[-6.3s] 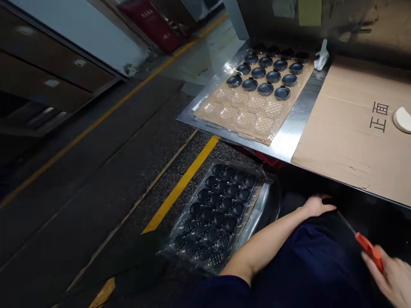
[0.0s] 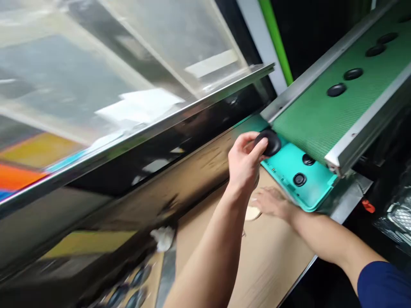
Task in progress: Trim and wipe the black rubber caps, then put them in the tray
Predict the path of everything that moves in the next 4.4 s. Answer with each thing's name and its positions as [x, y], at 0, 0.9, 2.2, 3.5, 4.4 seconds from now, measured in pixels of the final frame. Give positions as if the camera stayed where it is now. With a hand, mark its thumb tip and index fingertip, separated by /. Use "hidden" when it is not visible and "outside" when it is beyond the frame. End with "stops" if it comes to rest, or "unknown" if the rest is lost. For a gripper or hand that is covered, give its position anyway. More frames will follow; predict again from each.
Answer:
cream half-round sponge: [252, 212] [223, 218] [232, 233] [224, 224] [237, 220]
black rubber cap: [268, 143] [218, 231] [228, 226] [230, 229] [212, 232]
left hand: [266, 141]/[258, 139] [210, 227]/[217, 220] [220, 222]/[227, 215] [223, 222]/[229, 213] [199, 234]/[207, 220]
right hand: [253, 202]/[256, 201] [223, 236]/[222, 225] [226, 232]/[225, 230] [227, 225]/[232, 215] [253, 200]/[257, 198]

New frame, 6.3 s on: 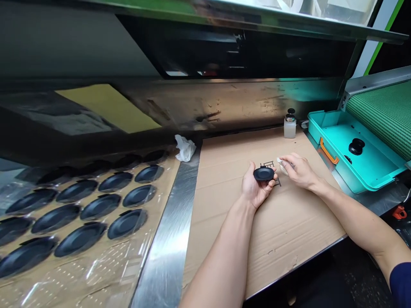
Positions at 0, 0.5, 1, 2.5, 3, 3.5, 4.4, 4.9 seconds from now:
cream half-round sponge: [284, 169] hidden hidden hidden hidden hidden [269, 167] [284, 163]
small white wiping cloth: [282, 161] [285, 167] [284, 171] [287, 168] [283, 172] [282, 172] [314, 168] [314, 168]
black rubber cap: [264, 174] [268, 175] [276, 179] [273, 176] [277, 179] [277, 180] [262, 168] [263, 164]
left hand: [253, 164]/[274, 168] [256, 163]/[278, 166] [269, 160]/[285, 174] [263, 164]/[282, 170] [268, 164]/[283, 175] [269, 164]/[283, 175] [257, 162]/[268, 159] [271, 163]/[258, 155]
right hand: [282, 162]/[277, 161] [280, 164]/[278, 166] [277, 170]/[275, 171] [281, 167]/[278, 170] [278, 170]/[277, 171] [277, 171]/[275, 171] [270, 179]/[266, 170] [282, 169]/[282, 167]

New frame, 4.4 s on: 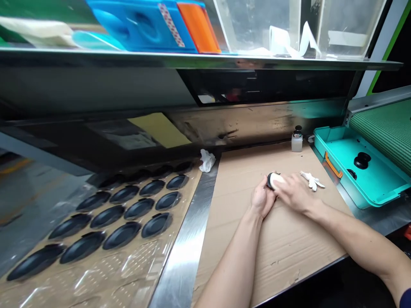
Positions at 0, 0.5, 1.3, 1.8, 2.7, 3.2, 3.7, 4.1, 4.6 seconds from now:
cream half-round sponge: [276, 180] [291, 175] [288, 178] [290, 183] [290, 183] [290, 183] [290, 183] [286, 178] [274, 176]
black rubber cap: [270, 181] [271, 177] [266, 181] [275, 190] [241, 170] [245, 166] stops
black rubber cap: [352, 174] [352, 174] [352, 174] [352, 174] [352, 174] [355, 177] [335, 157] [268, 182] [268, 183]
left hand: [266, 175]/[276, 172] [278, 175]/[267, 168] [276, 176]/[272, 172] [284, 189]/[276, 181] [248, 172]/[236, 163] [353, 181]/[348, 168] [323, 153]/[320, 147] [259, 178]/[264, 176] [266, 176]/[276, 173]
right hand: [277, 191]/[274, 182] [288, 182]/[289, 179] [287, 184]/[287, 180] [294, 176]/[295, 172] [305, 173]/[302, 170] unknown

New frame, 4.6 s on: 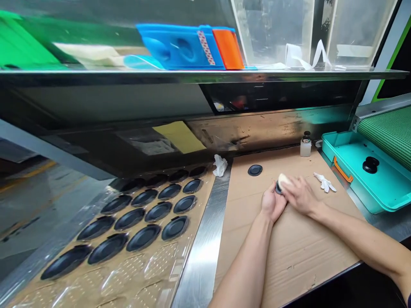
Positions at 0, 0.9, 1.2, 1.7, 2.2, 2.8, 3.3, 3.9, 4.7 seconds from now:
cream half-round sponge: [284, 181] [293, 189] [290, 193] [288, 180] [289, 180] [291, 180] [295, 186] [296, 187] [298, 188]
small white wiping cloth: [325, 182] [325, 182] [325, 182] [325, 182] [325, 182] [325, 182] [325, 182] [288, 186] [298, 182]
left hand: [276, 181]/[285, 177] [279, 180]/[288, 178] [282, 180]/[289, 179] [281, 181]/[289, 180] [280, 182]/[289, 180] [278, 182]/[287, 178] [264, 181]/[276, 175] [277, 180]/[287, 178] [271, 180]/[281, 176]
right hand: [282, 194]/[277, 187] [290, 196]/[288, 183] [288, 189]/[285, 186] [289, 185]/[289, 180] [288, 185]/[290, 181] [288, 187]/[291, 183] [295, 181]/[296, 182] [288, 189]/[284, 188] [297, 182]/[297, 184]

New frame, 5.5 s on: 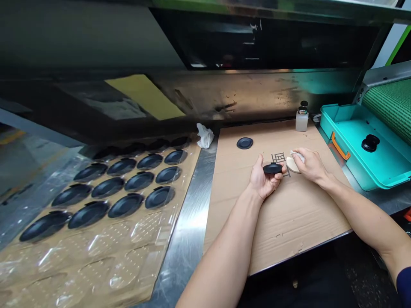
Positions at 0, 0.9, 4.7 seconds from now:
small white wiping cloth: [298, 156] [285, 164] [338, 157]
black rubber cap: [273, 169] [283, 172] [259, 141]
black rubber cap: [369, 145] [369, 145] [337, 138]
left hand: [261, 155]/[281, 162] [272, 153]/[293, 166] [331, 121]/[335, 123]
right hand: [294, 155]/[291, 153] [284, 165]/[279, 163] [295, 161]/[294, 156]

